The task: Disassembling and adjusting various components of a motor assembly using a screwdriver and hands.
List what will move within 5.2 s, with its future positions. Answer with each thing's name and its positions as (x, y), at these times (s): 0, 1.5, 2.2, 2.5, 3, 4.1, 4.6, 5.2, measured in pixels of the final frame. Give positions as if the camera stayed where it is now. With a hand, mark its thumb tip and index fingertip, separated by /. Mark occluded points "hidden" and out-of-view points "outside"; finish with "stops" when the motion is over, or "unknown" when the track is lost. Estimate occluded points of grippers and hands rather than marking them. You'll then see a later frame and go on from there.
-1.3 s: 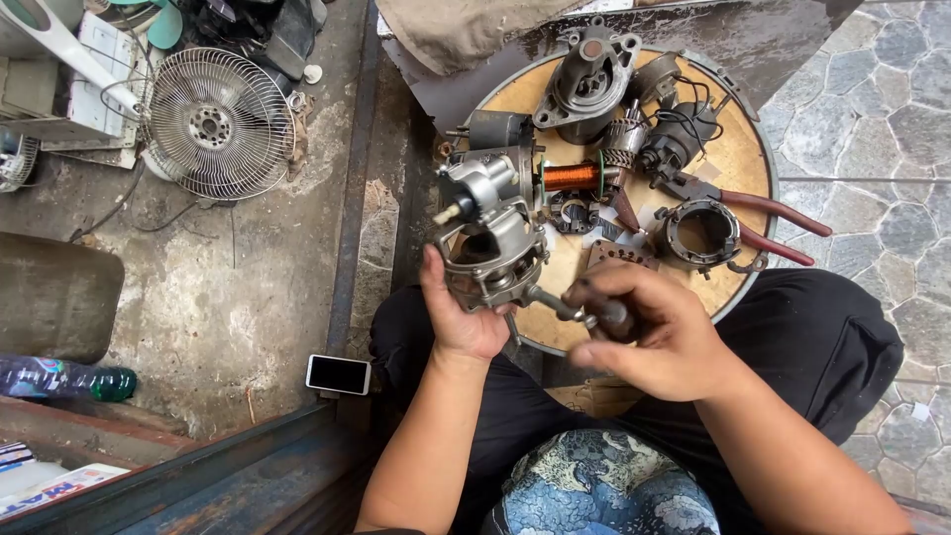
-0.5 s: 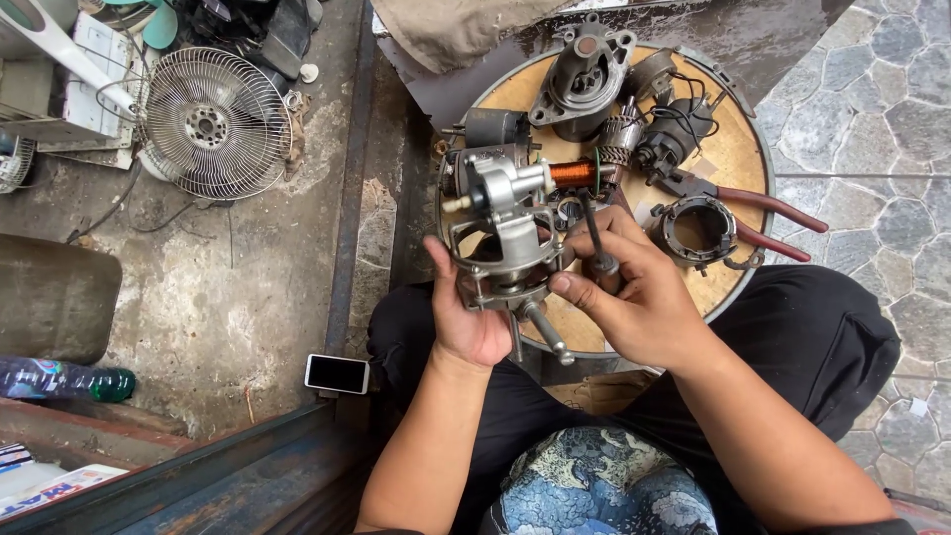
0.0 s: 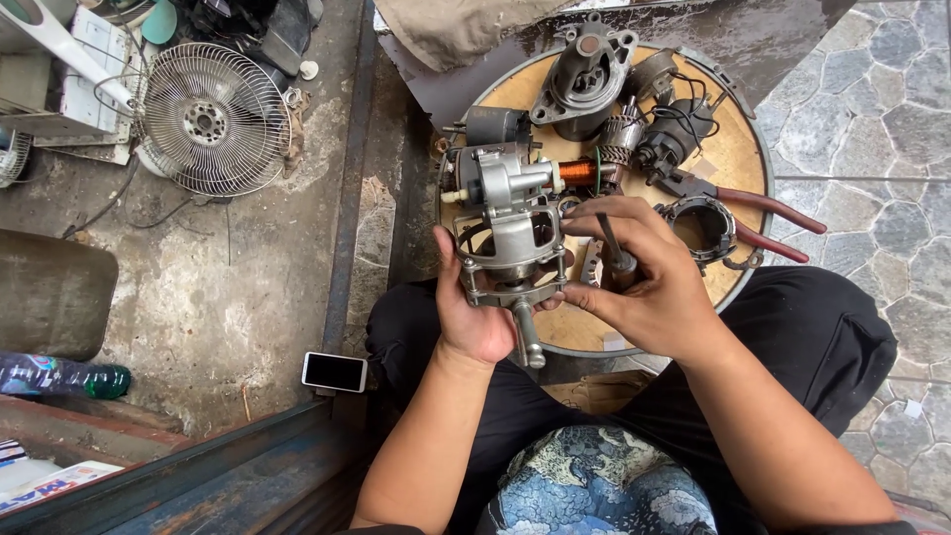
silver fan motor assembly with gearbox: (510, 238) (506, 220) (499, 241) (504, 245) (506, 254) (514, 253) (511, 246) (529, 236)
brown-handled screwdriver with black shaft: (617, 253) (579, 298) (626, 272) (623, 266) (613, 270) (620, 286) (618, 291) (613, 230)
left hand: (433, 234)/(512, 233) (525, 294)/(474, 192) (502, 302)/(477, 193) (506, 306)/(485, 197) (501, 317)/(493, 209) (502, 319)/(500, 206) (501, 314)/(494, 196) (476, 259)/(531, 235)
right hand: (551, 292)/(569, 227) (573, 321)/(579, 263) (651, 278)/(643, 258) (645, 260)/(646, 250) (630, 266)/(635, 254) (652, 292)/(642, 259) (653, 303)/(627, 272) (585, 286)/(585, 183)

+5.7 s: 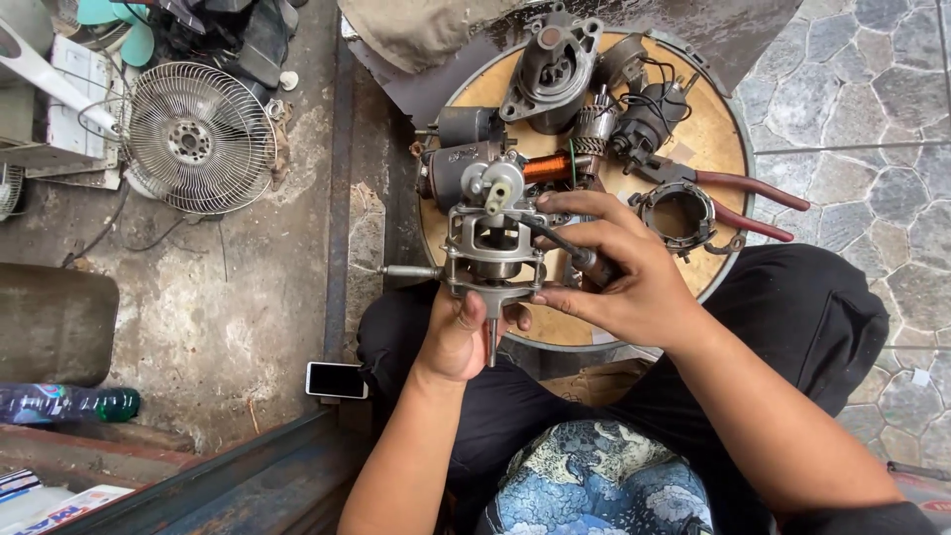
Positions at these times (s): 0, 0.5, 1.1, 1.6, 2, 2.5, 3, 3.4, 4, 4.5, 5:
silver fan motor assembly with gearbox: (492, 242) (498, 251) (468, 245) (451, 250) (469, 229) (523, 245) (532, 256) (525, 241) (491, 236) (506, 222) (505, 223)
brown-handled screwdriver with black shaft: (576, 254) (584, 249) (583, 245) (576, 264) (570, 229) hidden hidden hidden (570, 220) (586, 227) (585, 232)
left hand: (479, 302)/(506, 251) (511, 323)/(468, 218) (427, 299)/(496, 231) (382, 294)/(486, 255) (433, 272)/(487, 213) (602, 375)/(479, 234) (531, 350)/(510, 177) (575, 295)/(503, 188) (555, 261)/(456, 201) (560, 280)/(461, 188) (551, 281)/(464, 193)
right hand: (539, 304)/(548, 240) (554, 301)/(560, 248) (544, 307)/(557, 222) (531, 311)/(545, 239) (539, 282)/(546, 239) (528, 336)/(533, 211) (597, 312)/(545, 233) (592, 269)/(575, 209) (567, 281)/(565, 232) stops

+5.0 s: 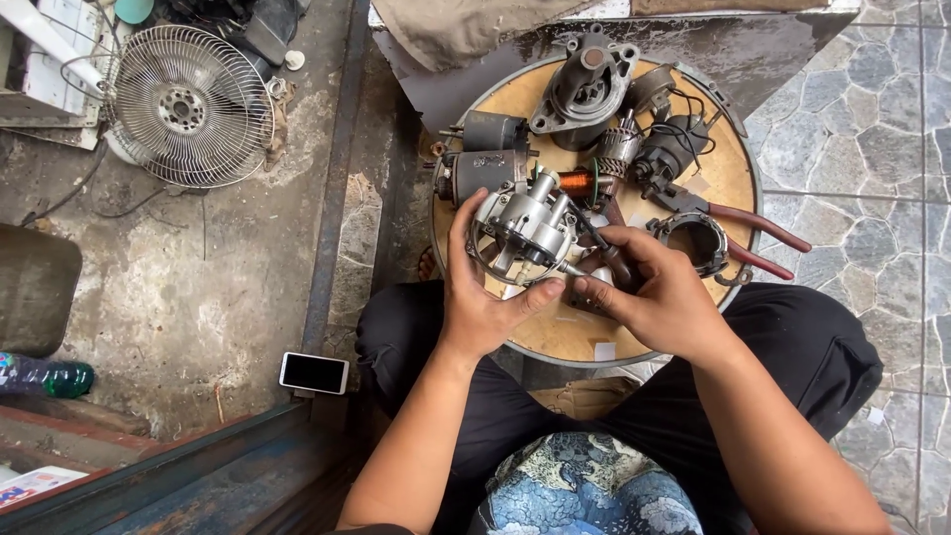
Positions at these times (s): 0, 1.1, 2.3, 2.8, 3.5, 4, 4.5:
silver fan motor assembly with gearbox: (526, 229) (515, 235) (541, 243) (540, 246) stops
brown-handled screwdriver with black shaft: (603, 245) (651, 259) (665, 274) (658, 277) (652, 279) stops
left hand: (572, 292)/(490, 194) (516, 281)/(491, 209) (549, 265)/(550, 217) (548, 269)/(547, 221) (544, 272)/(545, 224) stops
right hand: (583, 287)/(589, 244) (660, 294)/(657, 250) (696, 300)/(684, 264) (693, 306)/(679, 267) (684, 299)/(680, 274) (673, 301)/(678, 276) (675, 273)/(678, 258)

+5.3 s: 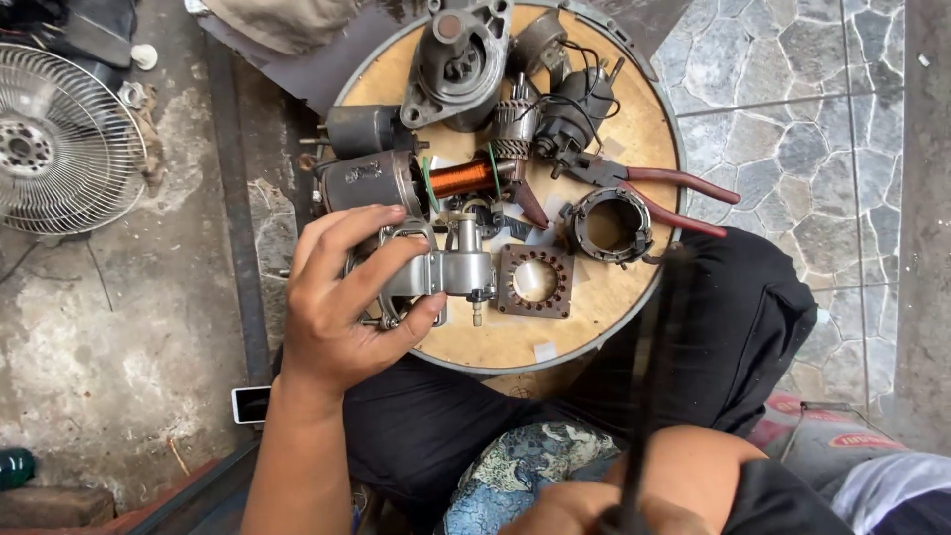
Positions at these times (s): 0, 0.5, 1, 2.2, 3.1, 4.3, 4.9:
brown-handled screwdriver with black shaft: hidden hidden (679, 395) (573, 285) (577, 284) (570, 267) (578, 270)
left hand: (442, 295)/(425, 244) (444, 297)/(428, 244) (441, 293)/(422, 242) (449, 292)/(434, 247) (451, 294)/(437, 248) (462, 290)/(446, 241) (459, 291)/(444, 243)

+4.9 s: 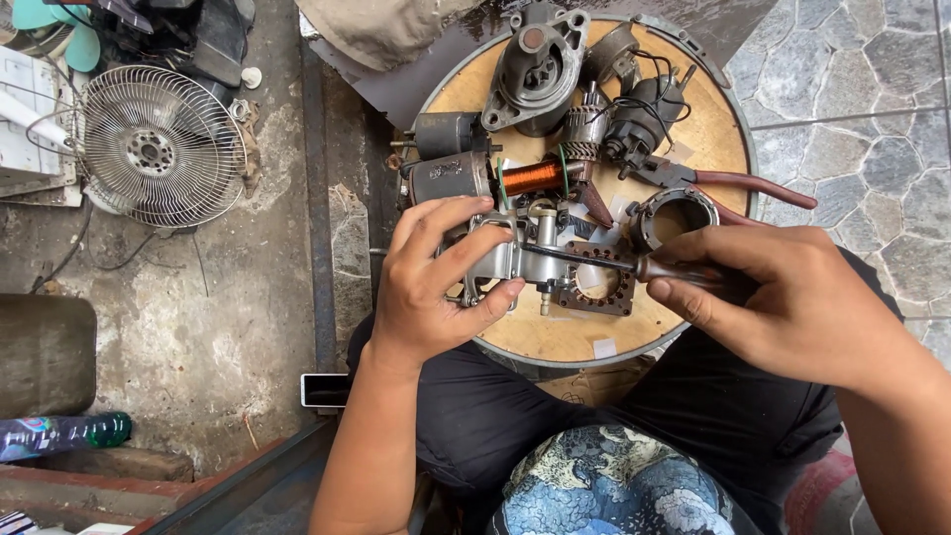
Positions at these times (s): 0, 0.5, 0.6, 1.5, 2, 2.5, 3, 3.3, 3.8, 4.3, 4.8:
silver fan motor assembly with gearbox: (502, 260) (504, 264) (503, 264) (497, 265) (496, 266) (495, 268) (500, 269) (511, 268) (477, 261) (492, 264) (496, 266)
brown-handled screwdriver with black shaft: (636, 266) (635, 267) (634, 266) (619, 255) (622, 245) (621, 253) (618, 241) (586, 278) (643, 263) (621, 265) (624, 267)
left hand: (519, 281)/(508, 234) (521, 284)/(510, 238) (520, 286)/(511, 239) (514, 284)/(504, 237) (514, 285)/(503, 241) (516, 283)/(503, 243) (521, 286)/(507, 244) (540, 288)/(536, 247) (497, 286)/(483, 228) (510, 287)/(500, 237) (513, 288)/(504, 241)
right hand: (667, 294)/(672, 271) (668, 292)/(669, 269) (666, 293)/(667, 266) (645, 276)/(659, 251) (653, 263)/(665, 236) (649, 280)/(650, 241) (675, 231)/(651, 208) (621, 292)/(604, 232) (658, 292)/(652, 256) (658, 285)/(652, 271) (649, 264)/(667, 308)

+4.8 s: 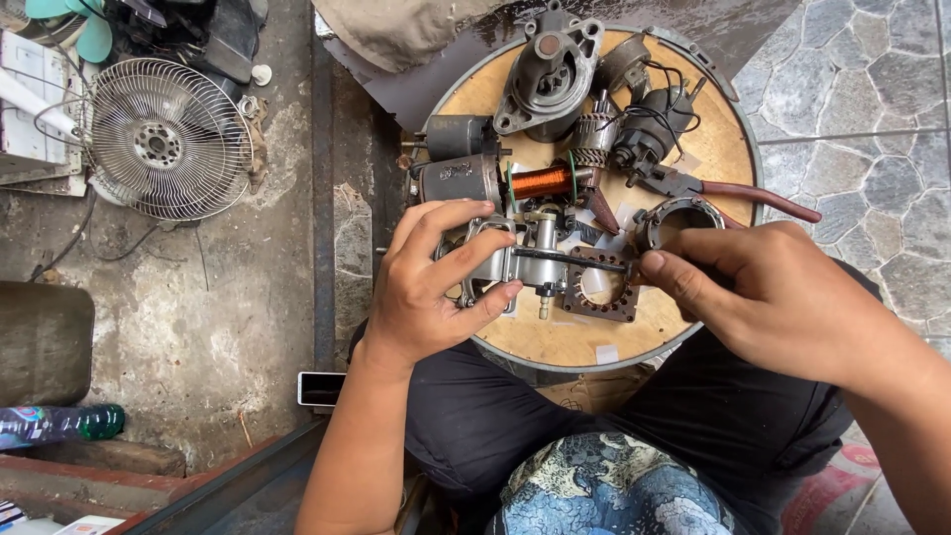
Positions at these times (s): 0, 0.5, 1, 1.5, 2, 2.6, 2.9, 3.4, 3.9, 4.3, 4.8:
brown-handled screwdriver with black shaft: (627, 269) (628, 261) (635, 243) (626, 244) (571, 238) (541, 232) (548, 222) (554, 230) (559, 232) (572, 233) (575, 228)
left hand: (517, 286)/(510, 239) (521, 282)/(514, 237) (524, 284)/(518, 238) (525, 282)/(515, 231) (537, 277)/(502, 227) (537, 276)/(505, 233) (539, 280)/(509, 233) (536, 277)/(504, 231) stops
right hand: (652, 267)/(668, 311) (650, 271)/(676, 280) (673, 225)/(675, 219) (657, 238)/(659, 226) (555, 252)/(550, 234) (548, 255)/(541, 235) (545, 258)/(543, 232) (541, 251)/(542, 230) (536, 243)/(541, 235) stops

